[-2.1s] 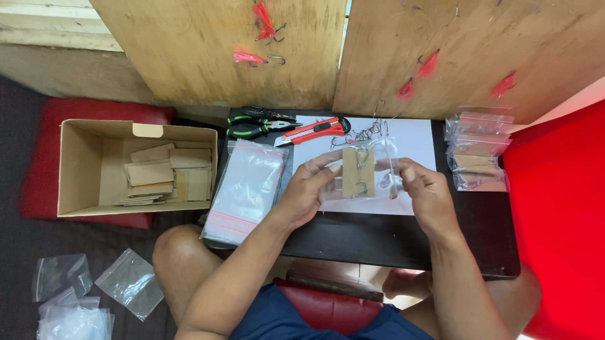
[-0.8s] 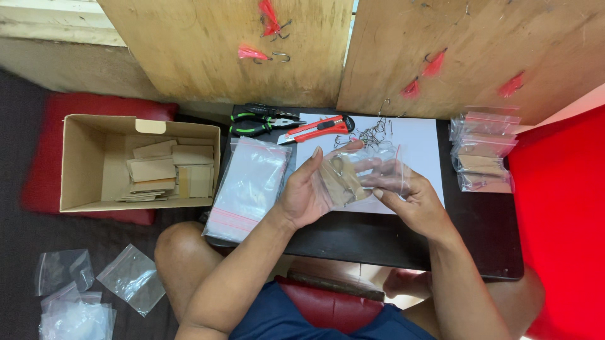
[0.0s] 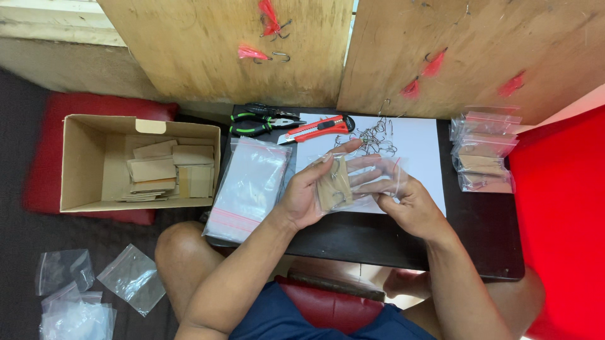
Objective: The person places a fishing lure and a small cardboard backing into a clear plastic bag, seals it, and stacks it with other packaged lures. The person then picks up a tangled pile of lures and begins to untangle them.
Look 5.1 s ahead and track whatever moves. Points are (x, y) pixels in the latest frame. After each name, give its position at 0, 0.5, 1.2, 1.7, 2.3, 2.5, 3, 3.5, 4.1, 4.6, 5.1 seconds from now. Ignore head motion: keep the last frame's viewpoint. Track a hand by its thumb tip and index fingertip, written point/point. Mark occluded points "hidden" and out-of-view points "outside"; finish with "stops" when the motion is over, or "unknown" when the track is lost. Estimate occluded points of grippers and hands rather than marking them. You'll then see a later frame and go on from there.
clear zip bag with cardboard and hooks: (355, 179) (368, 173) (374, 161) (372, 163) (370, 161) (366, 163) (370, 176) (370, 174) (370, 175) (368, 176) (371, 181)
left hand: (332, 156)/(360, 140) (342, 162)/(356, 153) (349, 170)/(347, 168) (355, 172)/(354, 170) (363, 172)/(362, 169) (363, 171)/(359, 170) (366, 175)/(367, 170) (363, 177)/(363, 168) (363, 180)/(365, 170) (363, 181)/(364, 169) (360, 177)/(366, 168)
right hand: (373, 196)/(357, 190) (388, 180)/(381, 174) (384, 173)/(383, 169) (384, 175)/(382, 171) (380, 177)/(380, 178) (375, 176)/(375, 169) (383, 176)/(381, 172) (378, 178)/(379, 172) (377, 179)/(378, 177) (379, 179)/(378, 171) (382, 179)/(379, 172)

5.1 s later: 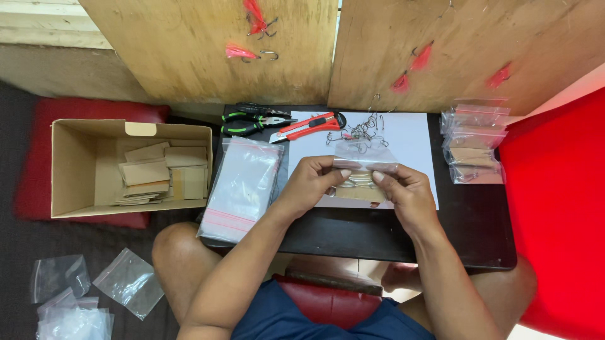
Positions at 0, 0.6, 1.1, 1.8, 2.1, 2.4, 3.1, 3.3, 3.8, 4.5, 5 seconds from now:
clear zip bag with cardboard and hooks: (362, 177) (361, 178) (367, 172) (360, 182) (363, 186) (365, 186) (362, 180) (366, 179) (366, 182) (362, 180) (352, 184)
left hand: (350, 173)/(356, 164) (344, 172)/(349, 164) (359, 183)/(358, 175) (344, 167)/(350, 168) (354, 177)/(358, 168) (348, 183)/(357, 168) (350, 179)/(356, 162) (356, 193)/(357, 166) (355, 176)/(357, 168) (359, 198)/(357, 156) (356, 197)/(356, 163)
right hand: (373, 175)/(370, 167) (361, 202)/(364, 167) (372, 184)/(363, 185) (375, 178)/(370, 166) (374, 181)/(368, 172) (376, 180)/(368, 169) (362, 197)/(363, 167) (370, 189)/(367, 167) (367, 187)/(365, 175) (366, 191)/(367, 175) (367, 193)/(363, 175)

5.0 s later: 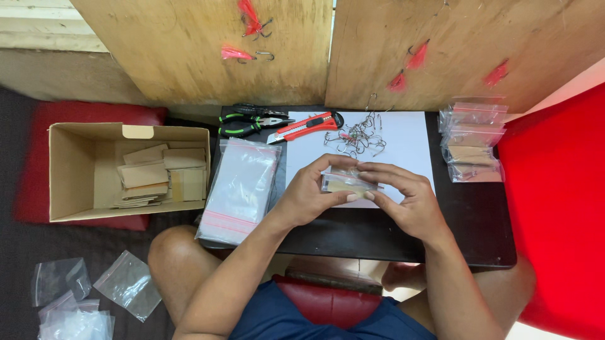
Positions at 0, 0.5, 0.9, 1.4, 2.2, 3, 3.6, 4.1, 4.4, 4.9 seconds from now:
clear zip bag with cardboard and hooks: (350, 183) (358, 187) (357, 186) (356, 186) (357, 190) (357, 191) (359, 195) (357, 192) (356, 189) (354, 186)
left hand: (354, 197)/(353, 162) (350, 193)/(358, 170) (348, 173)/(353, 168) (348, 174)/(352, 170) (351, 179)/(355, 174) (350, 178)/(355, 172) (358, 186)/(360, 177) (353, 182)/(355, 173) (350, 178)/(351, 170) (348, 175)/(349, 167)
right hand: (365, 192)/(360, 174) (381, 167)/(371, 170) (370, 176)/(370, 171) (368, 177)/(370, 173) (362, 179)/(366, 178) (367, 179)/(368, 178) (364, 181)/(365, 182) (366, 178)/(367, 177) (369, 178)/(370, 177) (375, 174)/(375, 174)

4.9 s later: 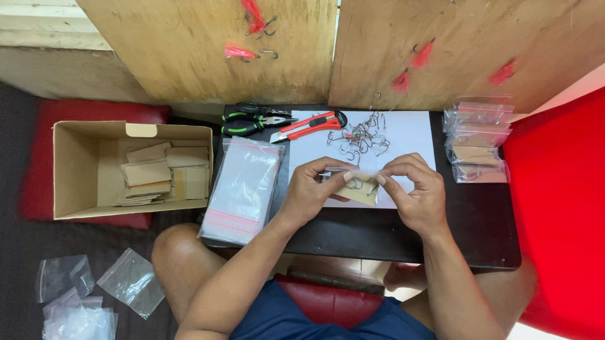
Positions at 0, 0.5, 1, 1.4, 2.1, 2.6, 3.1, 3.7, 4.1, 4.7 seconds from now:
left hand: (351, 174)/(351, 167) (350, 174)/(351, 164) (355, 179)/(356, 174) (354, 177)/(357, 173) (356, 181)/(360, 180) (357, 181)/(356, 177) (340, 168)/(342, 160) (352, 179)/(353, 168) (342, 175)/(346, 162) (353, 185)/(354, 165)
right hand: (378, 174)/(378, 174) (385, 170)/(387, 171) (370, 180)/(373, 167) (369, 178)/(371, 178) (366, 185)/(367, 182) (366, 182)/(367, 181) (359, 204)/(370, 150) (381, 168)/(387, 144) (373, 173)/(371, 164) (377, 174)/(377, 160)

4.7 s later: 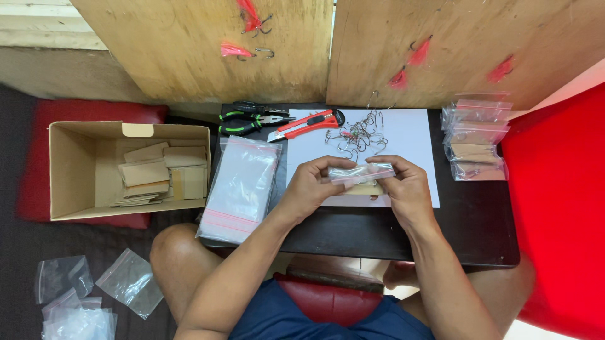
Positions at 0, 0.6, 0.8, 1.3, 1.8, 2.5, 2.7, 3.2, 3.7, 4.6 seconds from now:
clear zip bag with cardboard and hooks: (361, 178) (358, 174) (356, 176) (356, 177) (357, 177) (358, 169) (361, 165) (362, 155) (356, 158) (442, 176)
left hand: (351, 184)/(352, 163) (349, 177)/(351, 164) (347, 176)/(349, 164) (345, 172)/(348, 164) (346, 172)/(348, 164) (343, 172)/(343, 161) (342, 171)/(345, 161) (341, 169)/(343, 160) (336, 163)/(336, 151) (413, 186)/(419, 161)
right hand: (375, 172)/(375, 158) (367, 177)/(364, 170) (367, 174)/(365, 166) (365, 172)/(366, 170) (366, 172)/(367, 170) (377, 173)/(378, 160) (378, 176)/(376, 160) (382, 169)/(384, 161) (377, 172)/(380, 164) (460, 185)/(482, 166)

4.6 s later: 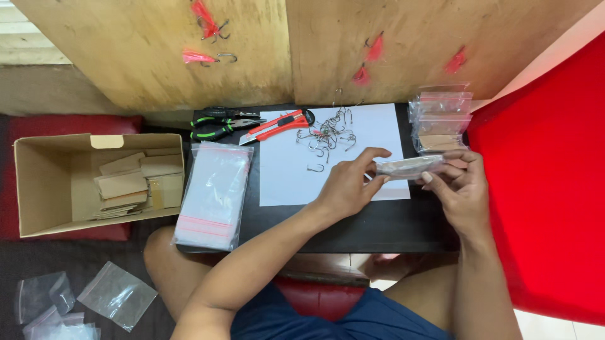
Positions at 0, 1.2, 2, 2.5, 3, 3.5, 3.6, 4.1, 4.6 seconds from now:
clear zip bag with cardboard and hooks: (408, 167) (441, 145) (442, 149) (443, 161) stops
tangled pile of metal fishing hooks: (327, 133) (327, 133) (327, 133) (327, 133) (327, 133) (327, 133) (327, 133) (307, 164) (299, 161)
left hand: (383, 178)/(386, 154) (417, 127)/(413, 114) (416, 151)/(413, 123) (410, 179)/(411, 143) (304, 175)/(299, 154) (307, 170)/(307, 171) (302, 170)/(302, 171) (263, 152)/(265, 151) (254, 133)/(256, 131)
right hand: (429, 175)/(448, 155) (459, 151)/(466, 143) (458, 158)/(478, 134) (464, 166)/(480, 140) (389, 156)/(387, 145) (359, 159)/(357, 154) (360, 158)/(357, 153) (352, 164)/(353, 150) (368, 147)/(370, 144)

